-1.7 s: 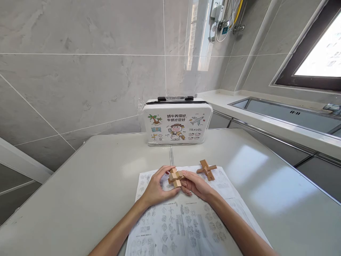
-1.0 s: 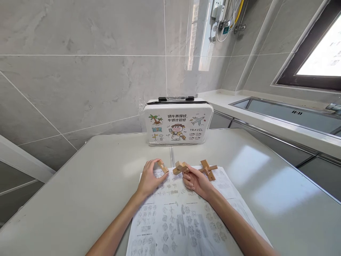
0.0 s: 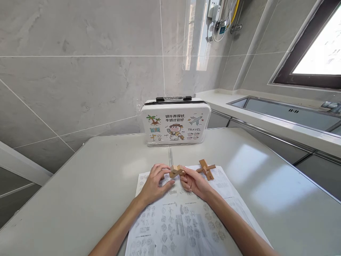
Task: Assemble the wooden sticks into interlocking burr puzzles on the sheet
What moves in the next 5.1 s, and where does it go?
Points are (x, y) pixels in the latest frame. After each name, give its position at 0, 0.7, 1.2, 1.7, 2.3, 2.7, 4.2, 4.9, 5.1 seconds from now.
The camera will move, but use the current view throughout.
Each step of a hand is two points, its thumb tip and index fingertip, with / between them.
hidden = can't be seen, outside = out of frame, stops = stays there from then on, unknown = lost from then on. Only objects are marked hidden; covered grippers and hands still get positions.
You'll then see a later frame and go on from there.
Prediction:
light notched wooden stick: hidden hidden (153, 169) (155, 171) (157, 176) (159, 180) hidden hidden hidden
light notched wooden stick: (175, 173) (167, 163) (161, 173) (161, 172) (161, 174) (164, 177) (156, 176) hidden hidden
light notched wooden stick: (180, 170) (177, 169) (175, 170) (173, 172) (173, 174) (171, 175) (161, 174) stops
left hand: (173, 181)/(175, 175) (164, 169)/(161, 175) (154, 171)/(150, 176) (161, 181)/(161, 167) (167, 180)/(165, 167) (171, 186)/(168, 169) (165, 177)/(164, 168) (167, 177)/(167, 171) (166, 177)/(167, 171)
right hand: (184, 166)/(183, 175) (179, 172)/(181, 171) (178, 173)/(180, 174) (176, 178)/(179, 176) (175, 180)/(175, 175) (174, 182)/(173, 178) (180, 169)/(179, 174) (204, 159)/(201, 173) (204, 159)/(201, 173)

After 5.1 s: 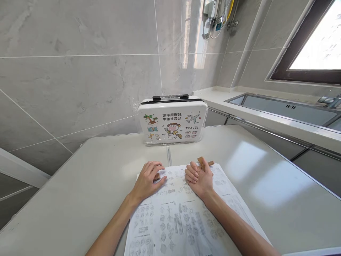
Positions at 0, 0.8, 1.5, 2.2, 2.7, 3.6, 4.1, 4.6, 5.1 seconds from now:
flat brown slat with C-shaped notch: (210, 164) (185, 170) (170, 179) stops
flat brown slat with closed slot: (201, 161) (183, 168) (174, 177) (171, 174) (169, 176) (167, 176) (169, 173) (166, 177) (166, 176)
flat brown slat with T-shaped notch: hidden (180, 172) (178, 181) (174, 177) (173, 176) (172, 176) (174, 172) stops
left hand: (164, 177)/(165, 171) (168, 179)/(169, 169) (172, 198)/(177, 169) (178, 196)/(170, 164) (179, 192)/(169, 163) (178, 194)/(168, 163) (175, 187)/(171, 166) (174, 186)/(169, 175) (177, 186)/(170, 167)
right hand: (202, 157)/(199, 171) (176, 179)/(182, 190) (172, 190)/(177, 194) (175, 184)/(179, 193) (181, 167)/(178, 174) (177, 173)/(174, 178) (176, 175)/(173, 181) (177, 173)/(177, 179) (177, 173)/(177, 173)

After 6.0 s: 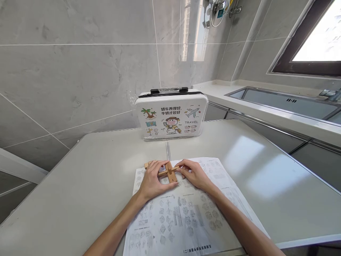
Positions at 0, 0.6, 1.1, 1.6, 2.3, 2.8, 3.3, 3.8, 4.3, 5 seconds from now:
flat brown slat with C-shaped notch: (171, 173) (171, 173) (163, 165) (161, 161) (162, 170) (160, 169) (158, 169) (158, 165) (157, 161) (157, 161)
flat brown slat with closed slot: (165, 173) (164, 174) (172, 171) (183, 154) (180, 156) (180, 157) (179, 158) (172, 168) (173, 177) (182, 172)
flat brown slat with T-shaped notch: (173, 169) (173, 170) (174, 170) (179, 153) (178, 155) (177, 155) (177, 156) (170, 168) (171, 175) (171, 170)
left hand: (177, 183)/(171, 163) (177, 183)/(171, 163) (170, 173)/(160, 153) (167, 168)/(156, 152) (167, 176)/(164, 161) (164, 175)/(163, 160) (161, 176)/(162, 160) (163, 165)/(162, 172) (164, 168)/(164, 177) (164, 167)/(161, 177)
right hand: (177, 168)/(176, 170) (176, 170)/(174, 171) (175, 171)/(174, 172) (188, 154)/(186, 156) (186, 156)/(185, 158) (186, 156)/(185, 158) (186, 156)/(184, 159) (179, 167)/(178, 169) (183, 181)/(171, 169) (182, 171)/(175, 167)

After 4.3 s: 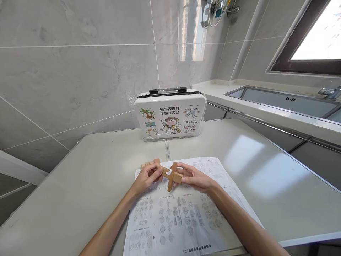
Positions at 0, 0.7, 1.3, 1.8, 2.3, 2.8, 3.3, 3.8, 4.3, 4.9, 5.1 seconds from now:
flat brown slat with closed slot: (172, 177) (181, 172) (182, 171) (177, 169) (177, 173) (176, 178) (176, 176) (173, 178) (169, 175) (167, 175) (166, 174)
flat brown slat with T-shaped notch: (170, 176) (170, 170) (170, 169) (164, 167) (169, 177) (173, 183) (182, 164) (179, 171) (176, 171) (173, 173) (171, 171)
left hand: (163, 168)/(163, 177) (163, 167)/(161, 178) (162, 166)/(161, 176) (154, 159)/(153, 170) (162, 165)/(159, 176) (168, 171)/(165, 181) (177, 184)/(175, 169) (178, 187)/(174, 176) (172, 179)/(176, 171) (174, 181)/(176, 169) (172, 177)/(174, 168)
right hand: (182, 181)/(170, 169) (181, 171)/(175, 167) (182, 170)/(177, 164) (176, 168)/(176, 159) (177, 168)/(178, 168) (175, 169)/(175, 175) (181, 160)/(185, 169) (178, 166)/(183, 174) (175, 167)/(178, 167) (175, 169)/(175, 167) (175, 170)/(174, 168)

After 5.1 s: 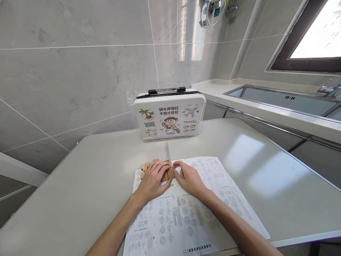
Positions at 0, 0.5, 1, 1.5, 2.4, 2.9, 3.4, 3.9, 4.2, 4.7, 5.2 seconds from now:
flat brown slat with closed slot: (165, 174) (163, 167) (158, 167) stops
flat brown slat with T-shaped notch: (170, 171) (168, 166) (166, 167) stops
left hand: (171, 177)/(174, 169) (168, 175)/(169, 167) (174, 187)/(175, 185) (174, 186)/(174, 187) (174, 186)/(173, 190) (174, 186)/(173, 190) (174, 186)/(173, 191) (173, 186)/(172, 191) (173, 186)/(173, 190) (152, 162)/(153, 163) (149, 164)/(150, 160)
right hand: (175, 170)/(174, 168) (176, 172)/(172, 168) (177, 174)/(170, 168) (177, 174)/(170, 167) (177, 175)/(173, 179) stops

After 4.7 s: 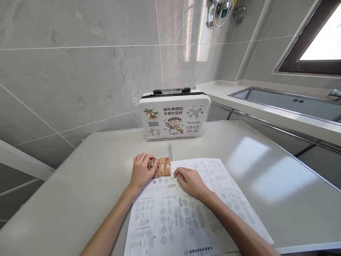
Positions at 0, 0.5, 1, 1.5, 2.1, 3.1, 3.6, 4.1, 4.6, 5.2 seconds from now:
light notched wooden stick: (144, 167) (146, 163) (145, 164) (145, 163) (170, 183) (170, 169) (174, 174) (177, 180) stops
light notched wooden stick: (148, 165) (149, 163) (148, 163) (148, 163) (173, 184) (180, 178) (185, 168) (185, 167) (187, 166) (181, 164)
light notched wooden stick: (151, 164) (152, 164) (150, 163) (151, 162) (177, 182) (185, 181) (191, 169) (190, 170) (189, 160) (190, 173)
left hand: (156, 161)/(156, 161) (152, 162)/(153, 159) (151, 163)/(152, 159) (153, 161)/(153, 159) (178, 185)/(181, 176) (175, 181)/(174, 163) (179, 188)/(179, 167) (179, 195)/(183, 173) (181, 191)/(177, 168) (183, 190)/(176, 167)
right hand: (180, 174)/(176, 179) (180, 174)/(176, 178) (180, 174)/(176, 178) (179, 174)/(176, 178) (169, 185)/(173, 196) (179, 167)/(176, 174) (186, 158)/(185, 163) (187, 158)/(184, 165) (192, 153)/(189, 158) (185, 157)/(185, 168)

